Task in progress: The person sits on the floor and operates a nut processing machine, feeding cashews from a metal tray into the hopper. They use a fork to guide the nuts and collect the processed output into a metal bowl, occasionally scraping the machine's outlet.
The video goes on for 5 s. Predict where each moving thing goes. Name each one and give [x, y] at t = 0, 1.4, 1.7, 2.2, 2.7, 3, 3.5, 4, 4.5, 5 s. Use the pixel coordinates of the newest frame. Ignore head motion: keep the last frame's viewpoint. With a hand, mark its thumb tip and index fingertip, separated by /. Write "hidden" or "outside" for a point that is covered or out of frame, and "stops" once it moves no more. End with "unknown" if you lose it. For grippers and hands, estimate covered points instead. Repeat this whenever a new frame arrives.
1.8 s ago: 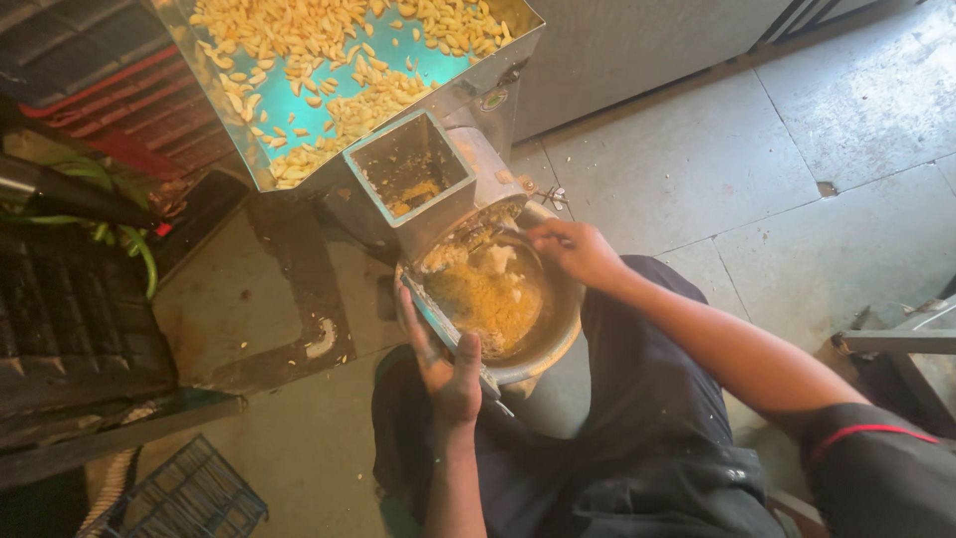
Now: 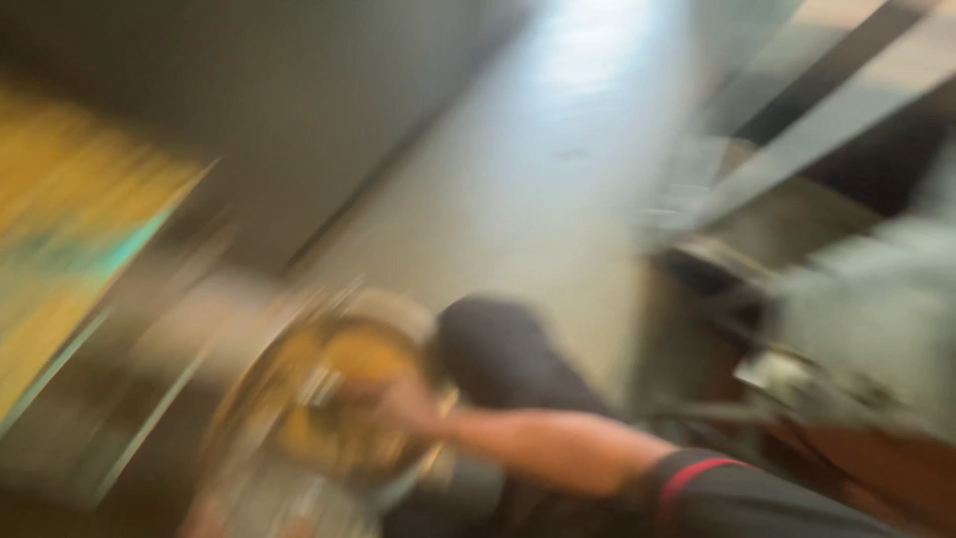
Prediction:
metal fork: [335, 389] [319, 388] [367, 371] [320, 407] [265, 425] [299, 395] [326, 352] [361, 365] [329, 382] [307, 388]
right hand: [354, 391]/[339, 381] [353, 380]/[330, 376] [403, 366]/[383, 367] [375, 415]/[343, 398] [315, 440]/[270, 428] [341, 423]/[311, 402] [347, 350]/[332, 349] [384, 348]/[374, 354] [368, 387]/[343, 374] [328, 406]/[302, 398]

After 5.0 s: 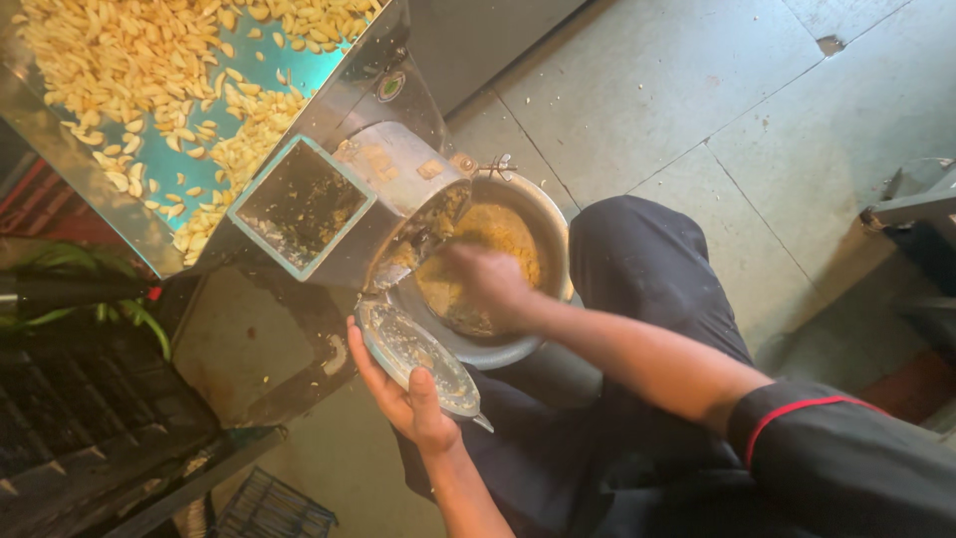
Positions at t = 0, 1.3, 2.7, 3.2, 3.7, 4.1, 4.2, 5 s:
metal fork: [442, 248] [494, 231] [480, 269] [506, 264] [431, 228] [441, 244] [444, 239] [457, 241]
left hand: [418, 371]/[354, 325] [433, 362]/[366, 316] [387, 358]/[325, 299] [427, 361]/[360, 314] [423, 367]/[360, 317] [419, 368]/[352, 322] [417, 370]/[352, 321] [424, 366]/[361, 314]
right hand: [456, 271]/[437, 256] [516, 236]/[505, 235] [504, 283]/[494, 278] [544, 283]/[523, 262] [454, 249]/[436, 221] [470, 288]/[442, 244] [481, 270]/[457, 239] [491, 246]/[466, 241]

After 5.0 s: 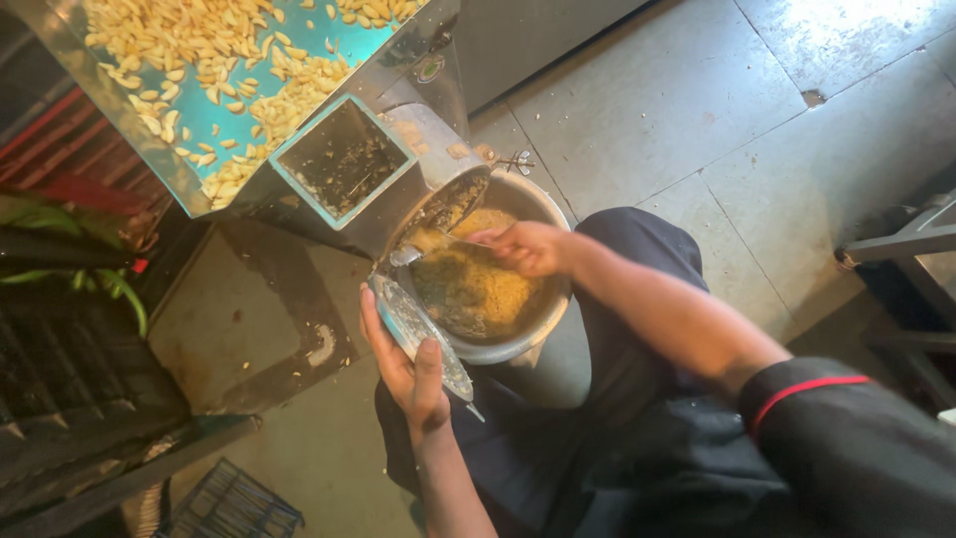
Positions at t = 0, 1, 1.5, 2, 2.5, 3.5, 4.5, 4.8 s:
metal fork: [460, 239] [427, 228] [434, 240] [454, 210] [492, 275] [511, 228] [447, 237] [465, 251]
left hand: [431, 342]/[368, 290] [404, 360]/[340, 307] [404, 359]/[335, 305] [410, 351]/[342, 302] [417, 346]/[350, 295] stops
right hand: [493, 247]/[469, 241] [453, 266]/[441, 220] [452, 266]/[441, 237] [481, 238]/[463, 215] [519, 266]/[497, 263] [536, 259]/[519, 243] [477, 245]/[459, 240] [500, 249]/[483, 253]

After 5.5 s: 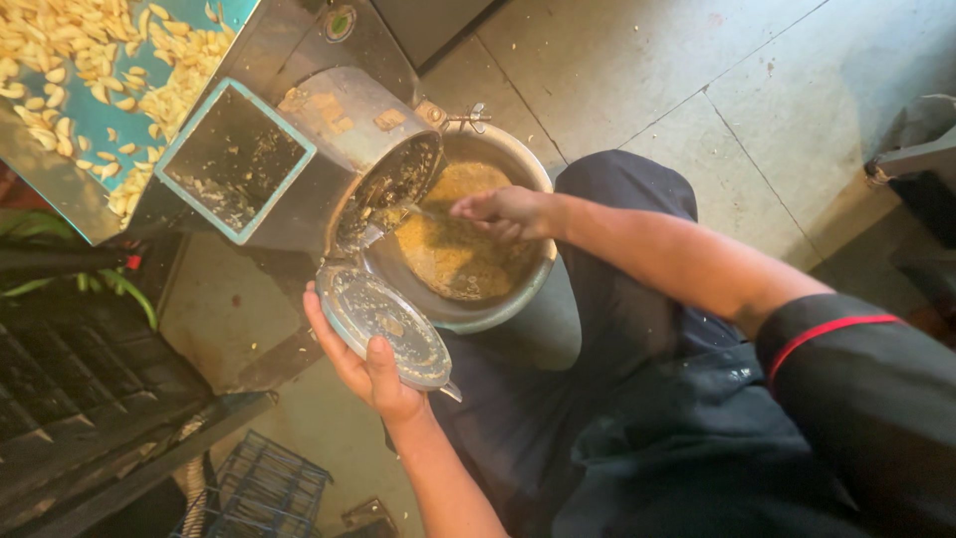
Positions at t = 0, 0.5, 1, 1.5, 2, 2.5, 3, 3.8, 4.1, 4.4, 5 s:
metal fork: [433, 215] [467, 223] [495, 196] [429, 179] [470, 225] [396, 189] [397, 255] [427, 166] [417, 165] [461, 174] [409, 211]
left hand: [378, 340]/[309, 292] [379, 339]/[313, 290] [372, 343]/[303, 299] [373, 350]/[300, 302] [377, 345]/[306, 300] [376, 344]/[305, 297] [376, 348]/[304, 298] [368, 352]/[293, 305] [368, 348]/[292, 304] [371, 348]/[297, 302] [382, 335]/[311, 291]
right hand: [472, 213]/[458, 215] [502, 222]/[489, 223] [526, 211]/[513, 207] [446, 190]/[432, 179] [502, 238]/[482, 227] [428, 209]/[412, 186] [428, 280]/[412, 253] [450, 185]/[438, 172] [440, 178]/[425, 170] [477, 191]/[462, 169] [448, 233]/[426, 216]

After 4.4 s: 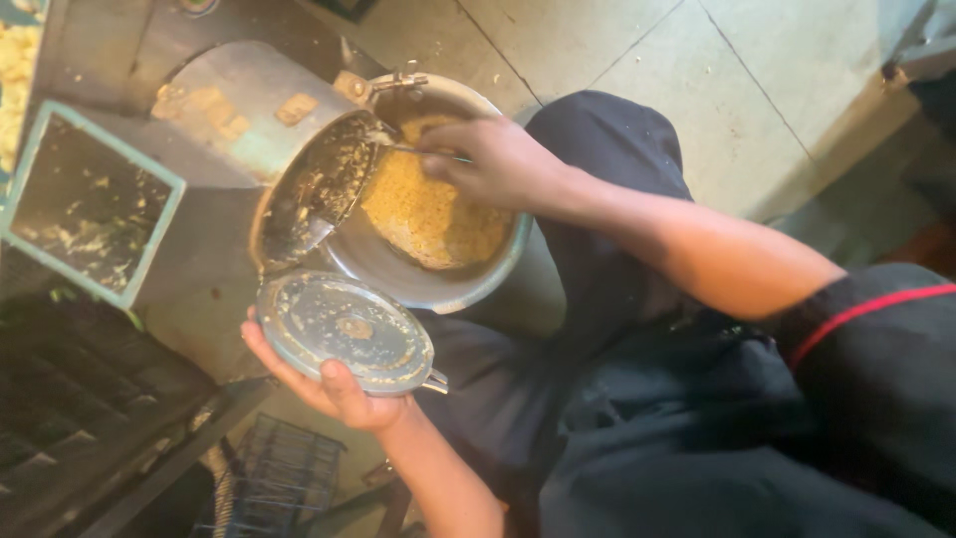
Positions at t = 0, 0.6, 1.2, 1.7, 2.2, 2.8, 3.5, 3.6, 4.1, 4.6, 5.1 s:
metal fork: [409, 148] [365, 189] [390, 228] [362, 208] [390, 152] [447, 192] [466, 208] [501, 187] outside outside [432, 2]
round hinged metal grinder lid: [347, 332] [344, 333] [340, 339] [342, 335] [338, 339] [336, 342] [343, 336] [347, 328] [351, 257] [310, 178] [312, 183]
metal wing nut latch bolt: [408, 81] [408, 81] [408, 81] [408, 81] [408, 81] [408, 81] [408, 81] [408, 81] [408, 89] [402, 86] [407, 102]
left hand: [328, 367]/[246, 321] [339, 351]/[261, 305] [347, 346]/[268, 300] [340, 353]/[263, 303] [350, 343]/[274, 296] [357, 336]/[282, 291] [372, 305]/[302, 290] [390, 280]/[354, 256] [422, 197]/[366, 188] [368, 153]/[352, 105] [378, 138]/[356, 90]
right hand: [429, 166]/[410, 141] [412, 208]/[386, 191] [441, 250]/[412, 228] [409, 254]/[366, 208] [421, 164]/[407, 150] [494, 219]/[471, 201] [498, 219]/[477, 194] [532, 198]/[513, 181] [408, 38]/[397, 39] [406, 6]/[389, 13] [439, 47]/[426, 39]

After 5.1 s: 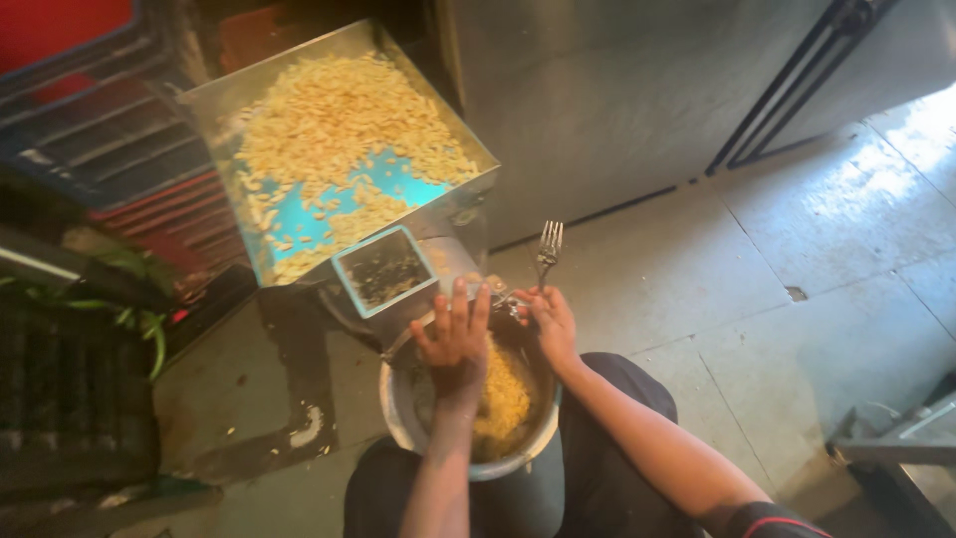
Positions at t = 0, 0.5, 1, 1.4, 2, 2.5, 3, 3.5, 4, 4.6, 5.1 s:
metal fork: [544, 269] [543, 339] [423, 203] [437, 212] hidden hidden hidden [429, 207] stops
left hand: [474, 321]/[480, 289] [548, 369]/[546, 355] [402, 229]/[405, 227] [421, 226]/[420, 231] [421, 209]/[428, 205] [416, 204]/[422, 210] [425, 236]/[433, 226] [409, 235]/[403, 239] [410, 234]/[404, 235] [412, 230]/[404, 236] [414, 224]/[401, 234]
right hand: [537, 291]/[530, 284] [542, 387]/[537, 368] [511, 289]/[513, 285] [525, 279]/[512, 286] [508, 317]/[511, 307] [500, 311]/[502, 302] [518, 294]/[510, 299] [511, 298]/[496, 297] [508, 304]/[494, 303] [513, 312]/[505, 302] [517, 307]/[508, 300]

